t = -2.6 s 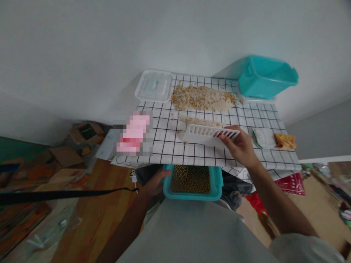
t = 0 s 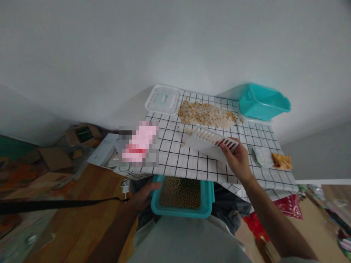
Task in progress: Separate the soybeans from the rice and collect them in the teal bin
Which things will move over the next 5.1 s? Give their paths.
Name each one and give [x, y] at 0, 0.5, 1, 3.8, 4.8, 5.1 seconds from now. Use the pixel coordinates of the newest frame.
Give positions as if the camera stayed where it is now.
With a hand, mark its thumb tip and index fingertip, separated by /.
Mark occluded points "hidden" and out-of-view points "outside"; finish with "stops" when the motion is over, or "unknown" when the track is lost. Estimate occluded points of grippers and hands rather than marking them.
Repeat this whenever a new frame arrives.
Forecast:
white slotted plastic divider: [212, 144] [206, 145] [207, 177] [246, 148] [249, 154] [250, 158]
teal bin with soybeans: [183, 197] [183, 196] [183, 196] [204, 200] [213, 200] [212, 200]
left hand: [161, 181]/[165, 179] [164, 183]/[169, 176] [163, 180]/[168, 180] [185, 184]/[189, 181] [194, 185]/[197, 184] [193, 185]/[197, 183]
right hand: [221, 146]/[222, 142] [216, 147]/[216, 143] [219, 180]/[217, 174] [255, 152]/[256, 149] [259, 158]/[260, 154] [261, 162]/[262, 158]

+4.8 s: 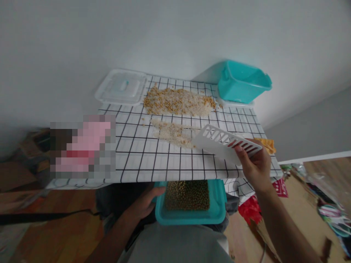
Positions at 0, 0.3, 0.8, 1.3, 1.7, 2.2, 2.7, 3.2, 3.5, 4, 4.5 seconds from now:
white slotted plastic divider: [226, 144] [228, 147] [234, 154] [232, 158] [238, 164] [232, 182] [225, 145] [223, 140] [225, 148] [226, 155] [240, 178]
right hand: [237, 146]/[238, 142] [239, 151]/[241, 146] [246, 159]/[247, 155] [242, 162]/[243, 158] [250, 171]/[251, 166] [245, 184]/[244, 179] [235, 148]/[238, 144] [234, 143]/[238, 140] [236, 151]/[239, 147] [238, 160]/[240, 155] [252, 182]/[254, 176]

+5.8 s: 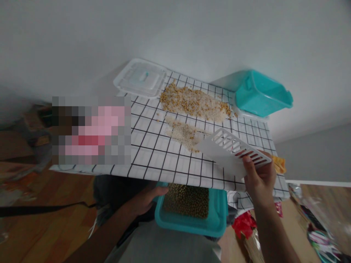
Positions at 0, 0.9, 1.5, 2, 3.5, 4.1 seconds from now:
white slotted plastic divider: [233, 152] [234, 168] [244, 172] [241, 180] [228, 160] [233, 149]
right hand: [245, 158]/[249, 153] [247, 177]/[249, 172] [258, 185]/[262, 180] [253, 189]/[256, 184] [240, 166]/[240, 161] [246, 154]/[249, 149]

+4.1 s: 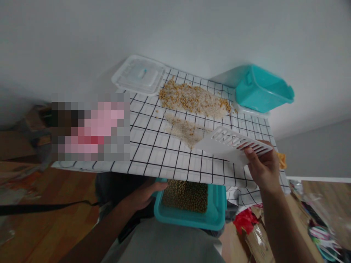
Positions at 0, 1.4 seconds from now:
white slotted plastic divider: [233, 145] [219, 162]
right hand: [245, 149]/[249, 144] [233, 168]/[234, 162]

